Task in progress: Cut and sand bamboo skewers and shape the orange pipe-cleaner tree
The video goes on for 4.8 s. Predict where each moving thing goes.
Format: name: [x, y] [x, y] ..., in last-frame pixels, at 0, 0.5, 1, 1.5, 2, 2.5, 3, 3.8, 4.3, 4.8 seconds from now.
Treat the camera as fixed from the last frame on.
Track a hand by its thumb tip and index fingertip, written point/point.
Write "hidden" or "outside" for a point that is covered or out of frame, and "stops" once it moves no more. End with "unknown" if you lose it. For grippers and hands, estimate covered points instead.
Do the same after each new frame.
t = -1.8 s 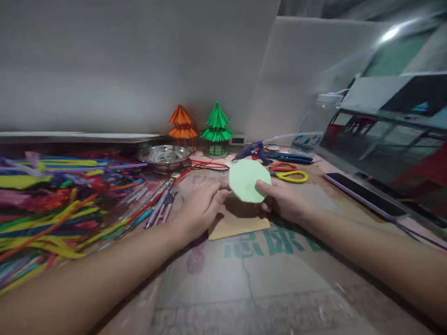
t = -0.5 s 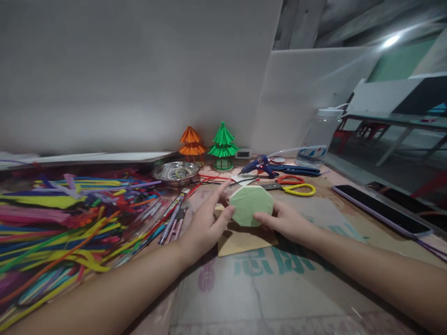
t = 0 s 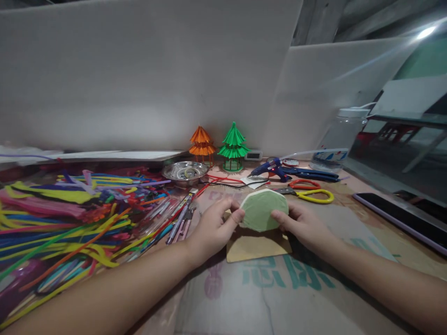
light green octagonal board: [264, 210] [261, 218] [264, 221] [267, 211] [270, 211] [273, 205] [268, 209] [270, 208] [267, 213] [267, 211]
left hand: [243, 210]/[238, 219] [244, 209]/[238, 224] [252, 222]/[236, 229] [241, 210]/[238, 229] [236, 226]/[247, 221] [245, 235]/[249, 226] [258, 236]/[255, 226] [252, 223]/[249, 226] [250, 216]/[236, 220] [242, 212]/[240, 221]
right hand: [269, 211]/[266, 217] [267, 214]/[257, 211] [270, 214]/[257, 210] [273, 210]/[266, 193] [267, 218]/[261, 207] [267, 208]/[265, 200] [263, 223]/[258, 207] [263, 223]/[261, 217] stops

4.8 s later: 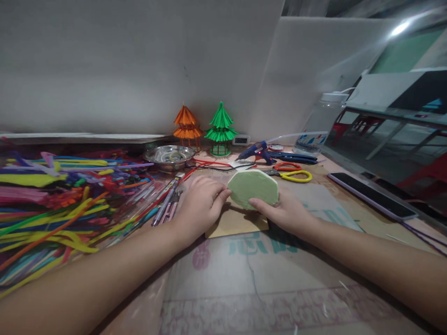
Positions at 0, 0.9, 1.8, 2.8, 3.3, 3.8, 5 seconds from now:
left hand: [230, 191]/[227, 200] [235, 192]/[227, 197] [230, 197]/[227, 200] [238, 198]/[233, 199] [235, 195]/[227, 210] [229, 185]/[224, 201] [231, 187]/[233, 201]
right hand: [248, 201]/[245, 198] [249, 200]/[246, 197] [249, 205]/[245, 202] [248, 202]/[246, 201] [254, 200]/[247, 190] [255, 187]/[250, 184] [252, 194]/[246, 198]

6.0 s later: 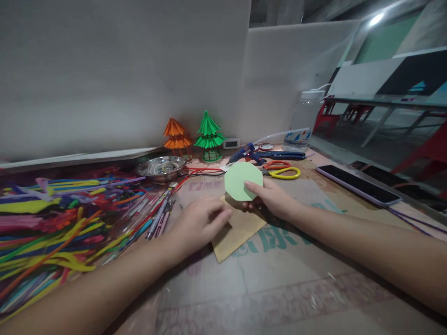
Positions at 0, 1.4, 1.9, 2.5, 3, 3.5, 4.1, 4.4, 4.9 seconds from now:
tan square paper: [236, 229] [232, 230] [232, 230] [232, 230] [232, 230] [232, 230] [232, 230] [240, 222] [236, 220]
left hand: [231, 212]/[227, 224] [222, 200]/[224, 197] [214, 194]/[216, 200] [235, 211]/[236, 205] [213, 190]/[213, 197] [220, 197]/[220, 200] [209, 190]/[212, 202] [232, 228]/[232, 216] [230, 221]/[230, 210]
right hand: [240, 183]/[240, 193] [238, 193]/[240, 202] [236, 198]/[240, 206] [239, 196]/[238, 205] [242, 188]/[238, 196] [236, 202]/[239, 218] [242, 191]/[247, 203] [246, 184]/[254, 195] [239, 194]/[234, 177]

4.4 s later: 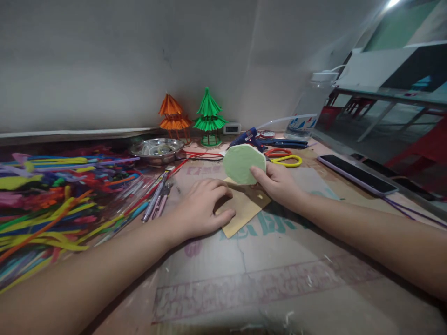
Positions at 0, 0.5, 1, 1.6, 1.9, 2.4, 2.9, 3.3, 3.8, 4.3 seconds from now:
light green octagonal board: [244, 165] [240, 171] [244, 171] [243, 177] [251, 157] [240, 170] [253, 153] [247, 162] [236, 170] [236, 175]
tan square paper: [242, 206] [237, 204] [236, 202] [236, 202] [237, 194] [228, 206] [236, 186] [229, 199] stops
left hand: [232, 211]/[232, 200] [230, 206]/[230, 195] [231, 206]/[230, 196] [230, 206]/[229, 196] [221, 202]/[229, 190] [231, 191]/[226, 185] [240, 205]/[234, 210] [222, 182]/[222, 172] [222, 179]/[220, 186] [211, 169]/[219, 181]
right hand: [249, 168]/[256, 180] [240, 179]/[236, 162] [245, 183]/[239, 173] [248, 191]/[240, 189] [249, 172]/[253, 173] [240, 178]/[241, 188] [246, 162]/[250, 173] [248, 168]/[244, 179] [237, 182]/[238, 174] [241, 178]/[235, 176]

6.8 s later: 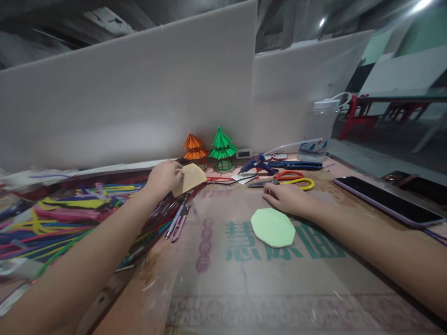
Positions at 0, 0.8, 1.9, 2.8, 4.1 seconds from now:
tan square paper: [189, 179] [186, 177] [209, 187] [202, 183] [202, 183]
shiny metal bowl: hidden [187, 173] [214, 177] [203, 179] [203, 179]
bunch of wrapped bamboo sticks: hidden hidden hidden [218, 136] [209, 154]
left hand: [183, 171]/[183, 171] [183, 190]/[181, 174] [180, 191]/[179, 188] [181, 169]/[184, 170] [179, 173]/[179, 173]
right hand: [264, 195]/[267, 196] [217, 197]/[212, 194] [232, 191]/[231, 193] [223, 151]/[224, 162] [216, 165]/[219, 172]

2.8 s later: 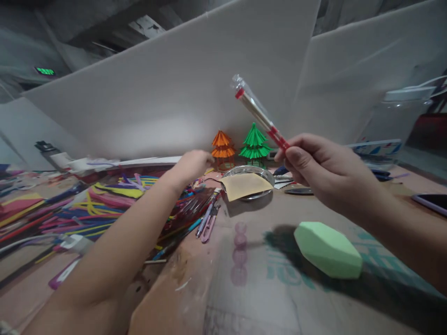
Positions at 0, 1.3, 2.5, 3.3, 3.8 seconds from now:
tan square paper: [246, 186] [246, 186] [236, 182] [212, 171] [213, 173]
shiny metal bowl: [248, 182] [248, 182] [251, 180] [215, 171] [220, 172]
bunch of wrapped bamboo sticks: [274, 132] [259, 154] [356, 79] [296, 166] [294, 223]
left hand: [213, 167]/[214, 169] [208, 171]/[208, 171] [256, 201]/[256, 195] [219, 183]/[218, 180] [318, 180]/[323, 183]
right hand: [281, 151]/[275, 165] [272, 168]/[269, 176] [320, 123]/[317, 138] [280, 161]/[277, 198] [273, 223]/[275, 236]

